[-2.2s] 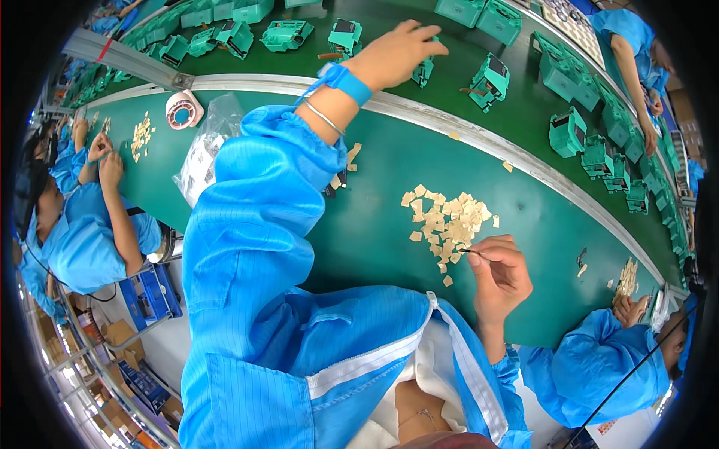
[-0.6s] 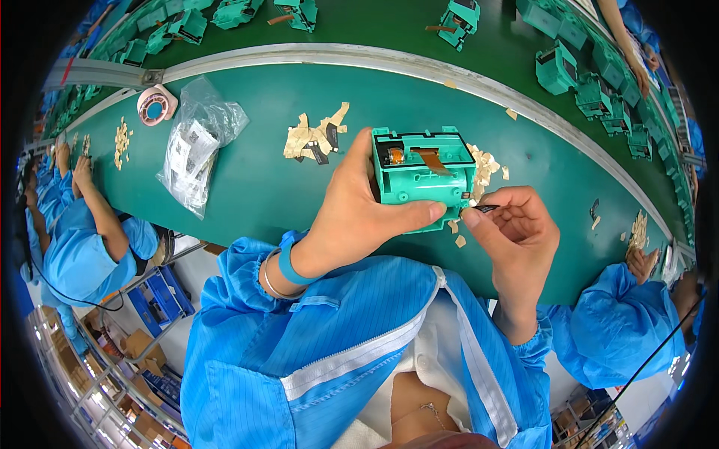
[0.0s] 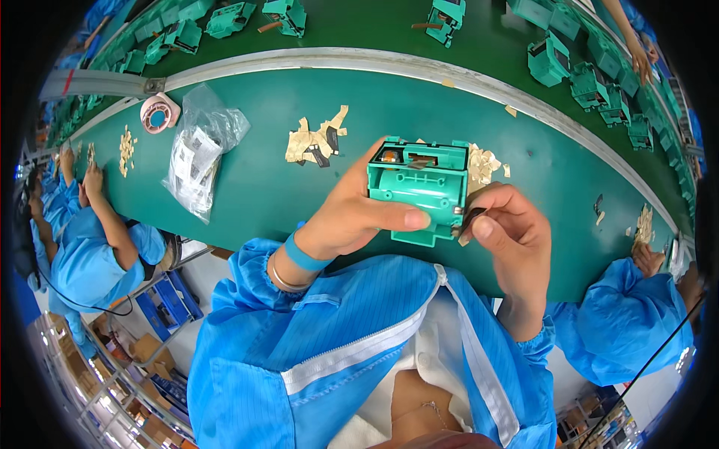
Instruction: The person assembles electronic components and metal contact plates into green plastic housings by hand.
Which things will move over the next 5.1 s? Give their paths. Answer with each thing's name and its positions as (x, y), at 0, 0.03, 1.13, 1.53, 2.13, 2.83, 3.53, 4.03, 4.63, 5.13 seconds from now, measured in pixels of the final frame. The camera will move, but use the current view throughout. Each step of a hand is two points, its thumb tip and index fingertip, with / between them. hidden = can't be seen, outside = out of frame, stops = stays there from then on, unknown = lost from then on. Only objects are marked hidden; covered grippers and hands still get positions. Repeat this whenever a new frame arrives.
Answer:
green plastic housing: (418, 189) (417, 189) (417, 193) (415, 191) (413, 191) (404, 182) stops
black adhesive flex strip: (472, 216) (470, 218) (446, 223) (436, 225) (442, 224) (424, 216) (427, 222) stops
left hand: (430, 216)/(425, 148) (425, 217)/(426, 149) (395, 215)/(436, 164) (396, 210)/(434, 163) (389, 222)/(436, 174) (373, 214)/(426, 156) (383, 214)/(426, 159) (390, 214)/(429, 166) (389, 212)/(435, 163) (390, 211)/(433, 161)

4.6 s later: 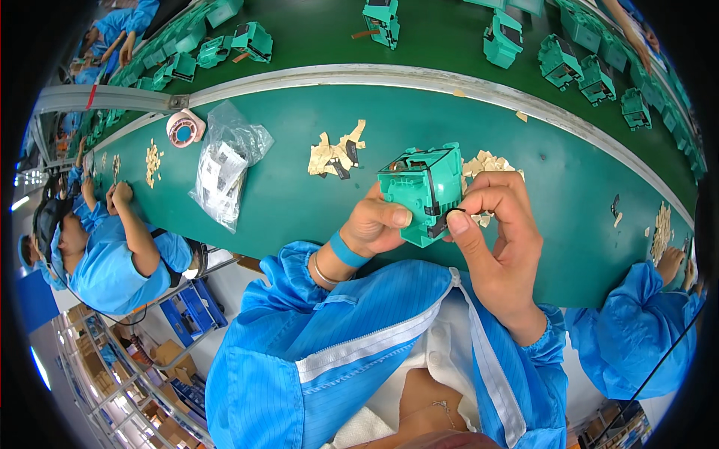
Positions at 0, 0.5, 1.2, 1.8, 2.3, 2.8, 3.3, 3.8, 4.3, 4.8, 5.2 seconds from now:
green plastic housing: (421, 192) (418, 189) (421, 191) (425, 191) (424, 199) (428, 204) (428, 205) (290, 53) (268, 24) (250, 36) (250, 36)
left hand: (401, 217)/(444, 169) (401, 217)/(443, 168) (399, 219)/(441, 173) (400, 224)/(443, 179) (381, 221)/(435, 177) (389, 220)/(443, 179) (389, 229)/(448, 181) (309, 64)/(282, 43) (277, 37)/(252, 20) (364, 139)/(359, 131) (399, 176)/(394, 155)

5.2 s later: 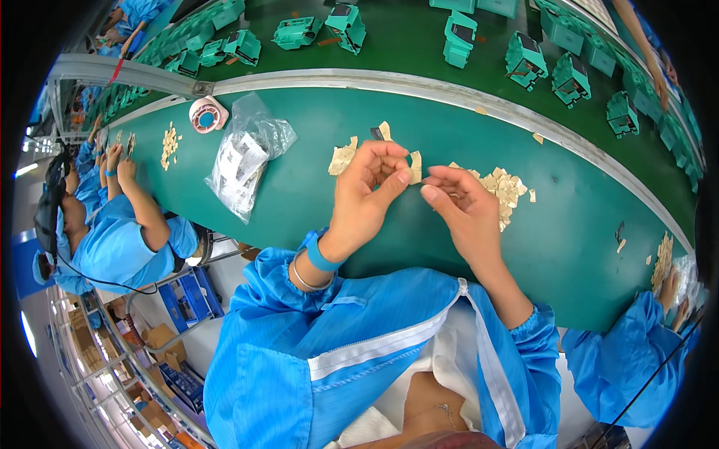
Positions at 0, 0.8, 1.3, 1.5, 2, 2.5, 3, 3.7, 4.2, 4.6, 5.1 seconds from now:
green plastic housing: (571, 79) (571, 79) (571, 79) (571, 79) (571, 79) (571, 79) (571, 79) (501, 198) (465, 197) (463, 201) (464, 204)
black adhesive flex strip: (415, 167) (469, 222) (472, 229) (474, 221) (479, 229) (479, 239) (501, 178) (520, 104) (516, 240) (516, 233) (515, 233)
left hand: (408, 174)/(405, 155) (450, 224)/(456, 215) (455, 233)/(464, 224) (453, 225)/(460, 216) (464, 239)/(468, 226) (472, 237)/(475, 241) (466, 215)/(464, 212) (484, 223)/(493, 181) (471, 243)/(476, 206) (472, 246)/(471, 198) (473, 251)/(469, 197)
right hand: (430, 184)/(429, 176) (469, 222)/(474, 218) (471, 238)/(477, 233) (477, 249)/(486, 248) (481, 239)/(485, 231) (485, 258)/(485, 246) (559, 112)/(605, 95) (529, 166)/(531, 115) (508, 243)/(523, 235) (502, 236)/(516, 226) (501, 238)/(515, 224)

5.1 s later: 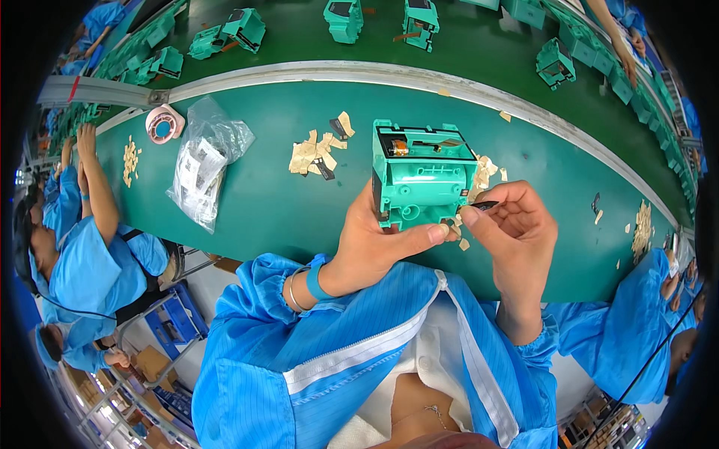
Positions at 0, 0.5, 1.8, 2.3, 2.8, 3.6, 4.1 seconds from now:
green plastic housing: (422, 175) (414, 175) (432, 169) (432, 171) (426, 169) (428, 171) (406, 151)
black adhesive flex strip: (483, 205) (467, 210) (432, 221) (431, 221) (430, 218) (430, 215) (435, 191)
left hand: (441, 228)/(431, 174) (436, 213)/(410, 158) (408, 223)/(434, 191) (408, 222)/(435, 189) (406, 221)/(435, 188) (402, 222)/(435, 188) (416, 202)/(428, 168)
right hand: (469, 212)/(482, 196) (453, 221)/(467, 200) (443, 215)/(456, 208) (443, 215)/(457, 209) unknown

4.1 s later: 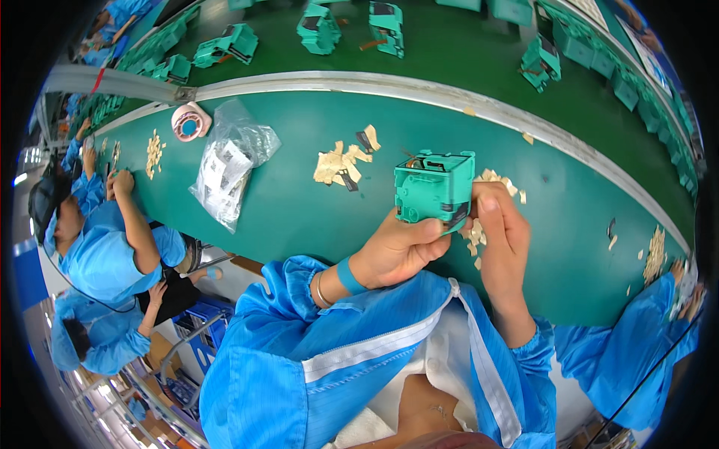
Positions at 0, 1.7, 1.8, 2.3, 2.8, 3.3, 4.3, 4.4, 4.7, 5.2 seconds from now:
green plastic housing: (434, 191) (374, 19) stops
black adhesive flex strip: hidden (394, 170) (394, 170) (418, 180) (438, 223) (455, 235) (469, 231) stops
left hand: (438, 225)/(452, 190) (397, 177)/(412, 128) (399, 180)/(414, 123) (395, 193)/(408, 151) (417, 219)/(429, 205) (441, 240)/(446, 233) (450, 236)/(458, 230) (448, 236)/(458, 229) (447, 235)/(460, 227) (452, 227)/(459, 219)
right hand: (465, 207)/(463, 198) (416, 168)/(414, 156) (411, 169)/(409, 157) (436, 177)/(428, 179) (438, 225)/(441, 218) (457, 237)/(464, 230) (471, 232)/(481, 227) (471, 229)/(480, 227) (471, 230)/(482, 227) (483, 239)/(496, 236)

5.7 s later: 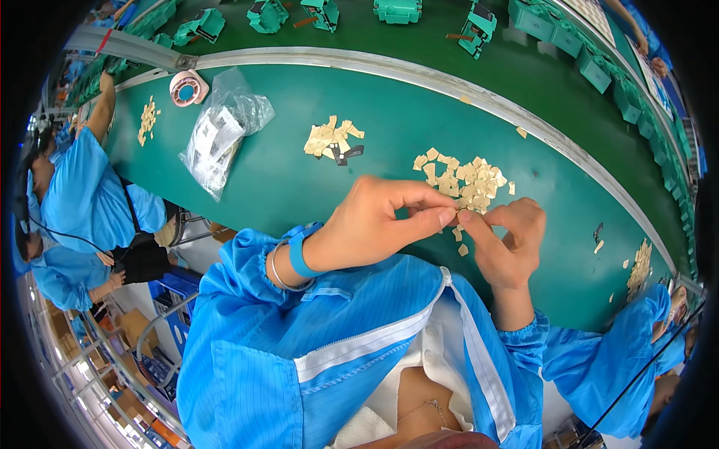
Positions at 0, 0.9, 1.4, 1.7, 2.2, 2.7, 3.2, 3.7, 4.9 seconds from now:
green plastic housing: (477, 29) (477, 29) (484, 62) (471, 157) (425, 168) (424, 174) (425, 178) (423, 171) (414, 169)
black adhesive flex strip: (458, 210) (479, 59) (478, 5) (452, 53) (486, 232) (487, 218) (488, 217) (477, 209) (426, 214)
left hand: (443, 216)/(450, 207) (447, 189)/(447, 187) (433, 153)/(432, 121) (435, 160)/(449, 134) (436, 229)/(419, 158) (441, 238)/(412, 160) (443, 240)/(410, 163) (440, 225)/(414, 140) (395, 211)/(426, 187)
right hand: (461, 223)/(467, 213) (495, 82)/(544, 52) (502, 42)/(493, 19) (485, 114)/(472, 64) (480, 237)/(492, 225) (470, 224)/(485, 209) (469, 222)/(485, 206) (462, 219)/(475, 198) (439, 207)/(458, 207)

